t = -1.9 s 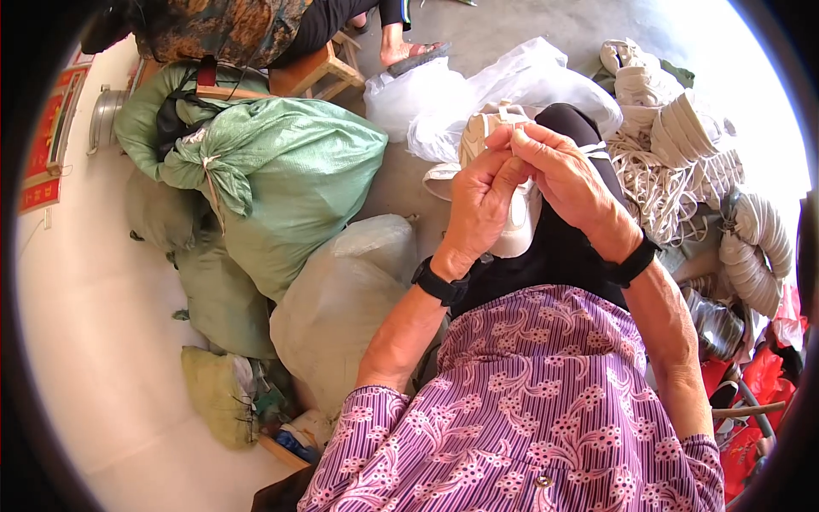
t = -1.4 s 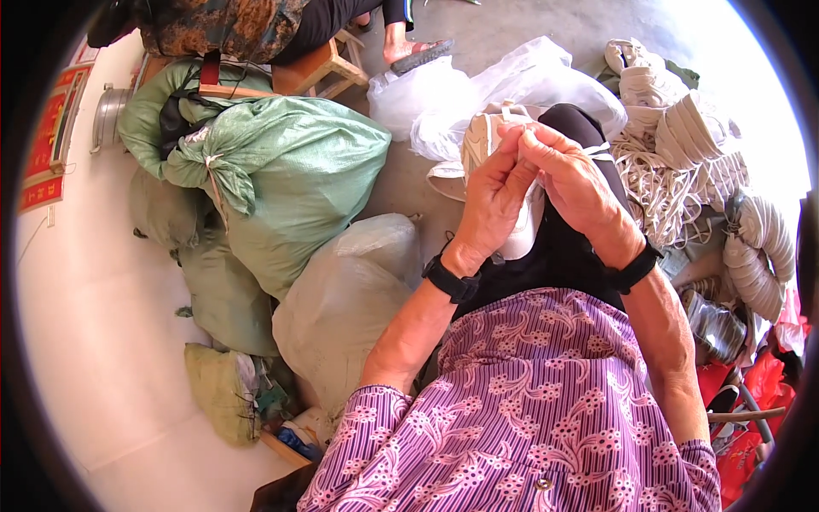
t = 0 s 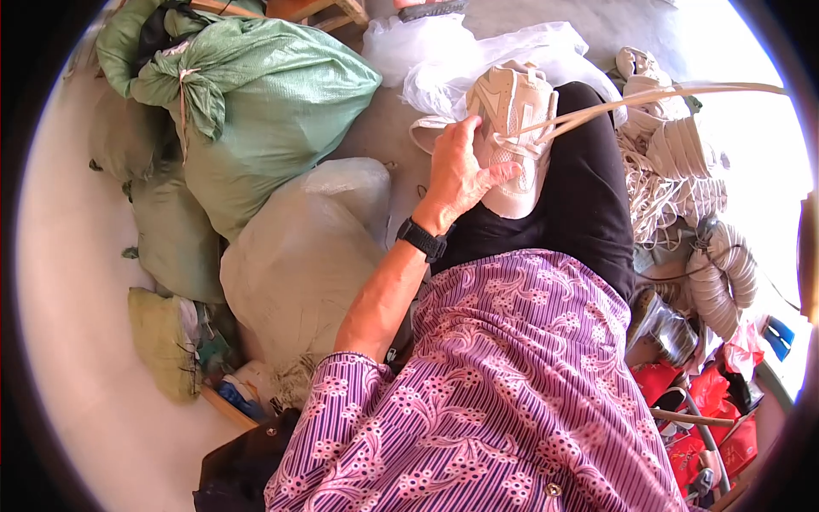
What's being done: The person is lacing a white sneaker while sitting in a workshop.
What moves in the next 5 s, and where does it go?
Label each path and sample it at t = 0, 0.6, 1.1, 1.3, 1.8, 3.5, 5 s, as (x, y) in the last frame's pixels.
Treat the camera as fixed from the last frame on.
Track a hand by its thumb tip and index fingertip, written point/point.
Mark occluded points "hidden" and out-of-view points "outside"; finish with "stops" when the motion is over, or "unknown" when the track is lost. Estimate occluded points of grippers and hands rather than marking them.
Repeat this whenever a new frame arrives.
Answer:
white sneaker: (512, 141) (520, 139) (546, 135) (518, 137) (521, 138) (535, 128) (520, 130)
flat white shoelace: hidden (584, 107) (601, 106) (559, 98) (565, 106) (564, 130) (518, 134)
left hand: (520, 172)/(478, 117) (513, 132)/(517, 125) (535, 139)/(538, 131) (512, 136)/(513, 128) (509, 132)/(507, 131) outside (473, 84)/(483, 95)

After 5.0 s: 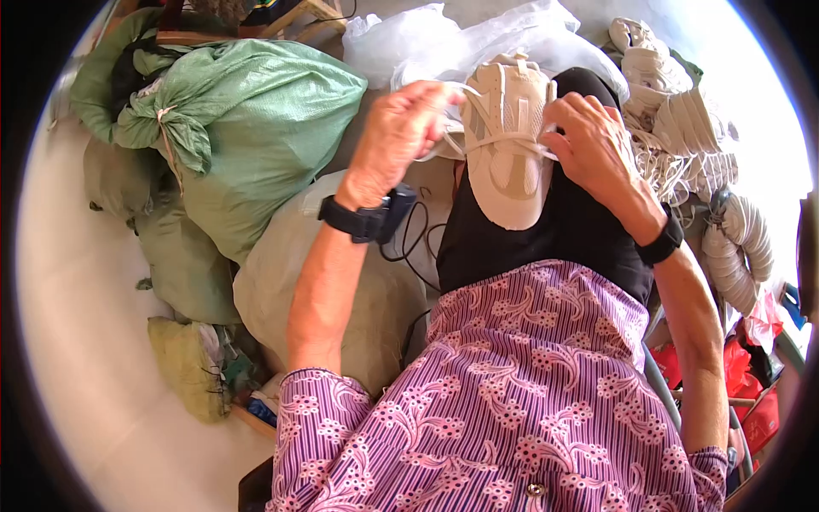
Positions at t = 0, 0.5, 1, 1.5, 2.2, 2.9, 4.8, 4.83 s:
white sneaker: (509, 143) (513, 142) (510, 141) (504, 145) (504, 144) (516, 138) (488, 109) (490, 109)
flat white shoelace: (507, 138) (511, 128) (506, 131) (502, 136) (500, 118) (508, 112) (509, 94) (511, 95)
left hand: (448, 92)/(462, 101) (505, 129)/(509, 128) (490, 125)/(483, 127) (478, 132)/(474, 131) (472, 133)/(470, 129) (493, 124)/(490, 132) (492, 113)/(494, 113) (496, 114)/(498, 112)
right hand: (556, 135)/(549, 117) (520, 123)/(513, 117) (536, 133)/(525, 119) (529, 136)/(519, 123) (481, 125)/(484, 125) (480, 86)/(487, 75) (523, 135)/(526, 119) (524, 135)/(528, 120)

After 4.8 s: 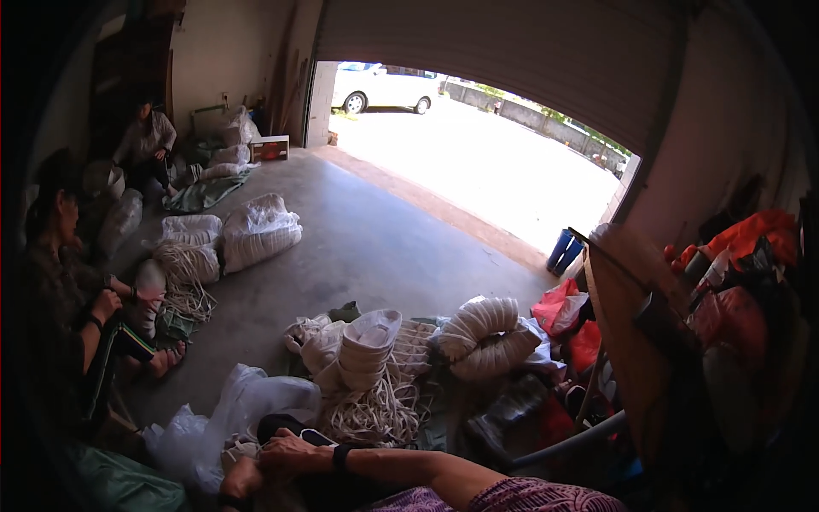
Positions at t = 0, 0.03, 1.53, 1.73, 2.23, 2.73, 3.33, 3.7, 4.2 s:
white sneaker: (250, 471) (250, 471) (268, 481) stops
flat white shoelace: (256, 453) (257, 453) (278, 465) (276, 472) (275, 475) (267, 477) (268, 476) (239, 469) (269, 467)
left hand: (262, 469)/(264, 467) (265, 468)/(266, 465) (240, 438)/(246, 444) (244, 441)/(245, 445) (230, 438)/(234, 442) (224, 443)/(231, 444) (276, 493)/(230, 482) (282, 490)/(242, 480) (257, 481)/(254, 477)
right hand: (275, 473)/(269, 463) (276, 473)/(270, 464) (260, 395)/(257, 398) (260, 401)/(258, 406) (242, 430)/(248, 438) (225, 440)/(226, 446) (210, 430)/(211, 435) (166, 418)/(172, 424) (245, 394)/(244, 394)

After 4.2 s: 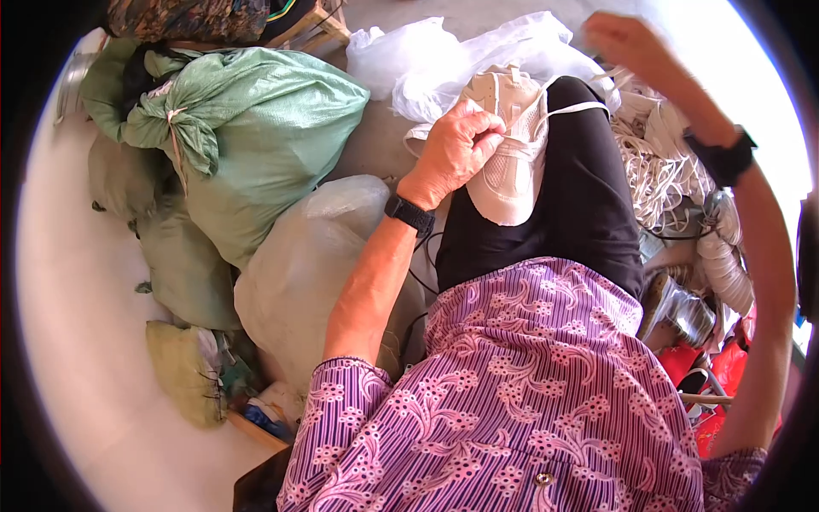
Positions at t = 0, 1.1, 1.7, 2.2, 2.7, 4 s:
left hand: (496, 135)/(498, 128) (493, 137)/(492, 128) (505, 139)/(495, 126) (516, 134)/(504, 122) (541, 103)/(533, 108) (227, 117)/(231, 129)
right hand: (588, 38)/(580, 38) (543, 93)/(543, 85) (547, 125)/(546, 118) (561, 95)/(560, 89) (559, 112)/(554, 109) (770, 250)/(771, 239)

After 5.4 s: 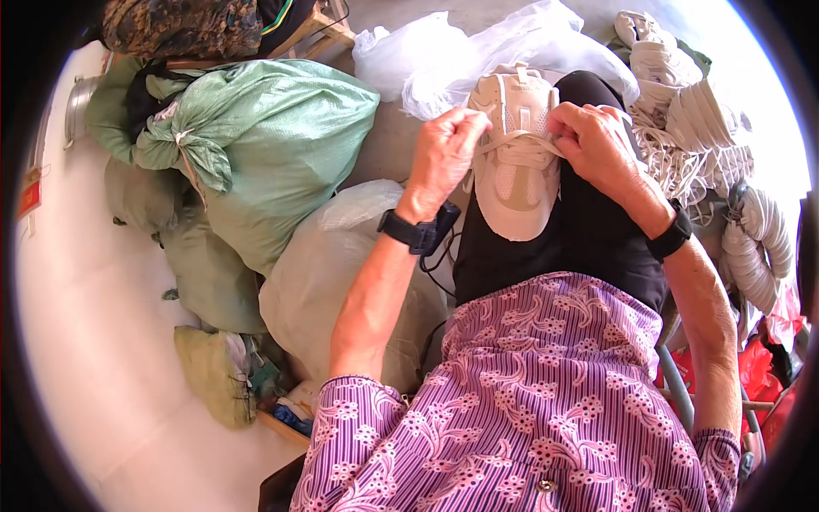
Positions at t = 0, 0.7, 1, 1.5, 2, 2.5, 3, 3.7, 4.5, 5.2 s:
flat white shoelace: (517, 138) (528, 138) (525, 141) (524, 146) (521, 147) (542, 136) (549, 134) (539, 128) (558, 138) (563, 140)
left hand: (484, 119)/(488, 130) (502, 122)/(489, 129) (490, 130)/(488, 144) (499, 128)/(495, 139) (496, 128)/(497, 146) (483, 99)/(475, 103) (547, 132)/(548, 143) (544, 132)/(545, 120) (548, 98)/(542, 86) (541, 20)/(544, 31)
right hand: (568, 135)/(562, 132) (569, 137)/(563, 131) (545, 105)/(536, 99) (518, 119)/(504, 114) (512, 126)/(509, 121) (611, 77)/(611, 76) (567, 143)/(571, 145) (555, 152)/(555, 131) (603, 31)/(592, 29) (585, 43)/(568, 49)

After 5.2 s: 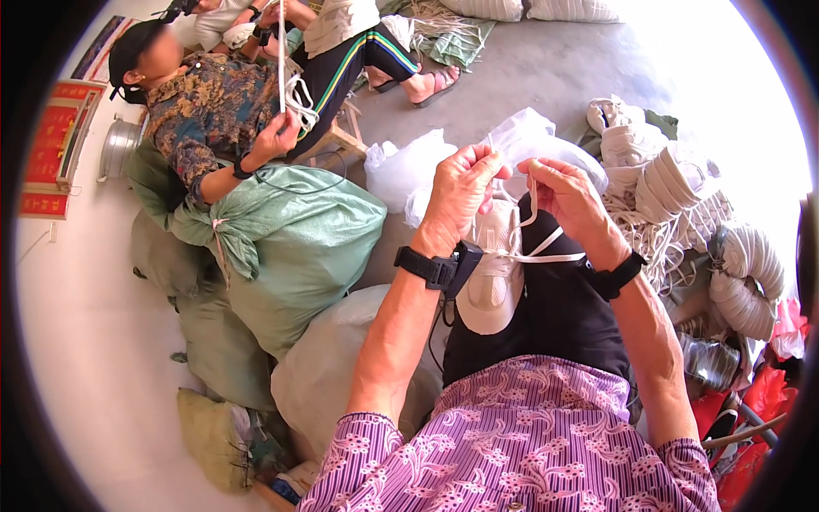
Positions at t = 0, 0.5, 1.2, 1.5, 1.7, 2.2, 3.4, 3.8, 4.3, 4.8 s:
flat white shoelace: (520, 248) (511, 245) (510, 247) (503, 252) (501, 239) (509, 234) (512, 243) (504, 244) (517, 236) (524, 220)
left hand: (497, 152)/(502, 160) (509, 165)/(509, 181) (485, 211)/(447, 184) (495, 279)/(445, 231) (501, 280)/(457, 231) (486, 236)/(486, 231) (511, 245)/(511, 241) (483, 241)/(485, 239) (512, 249)/(510, 249) (518, 241)/(515, 236)
right hand: (534, 162)/(523, 170) (514, 158)/(495, 163) (496, 167)/(484, 180) (518, 105)/(527, 115) (472, 102)/(489, 110) (527, 174)/(532, 167) (519, 237)/(520, 227) (524, 241)/(526, 233) (531, 235)/(532, 223) (541, 182)/(546, 178)

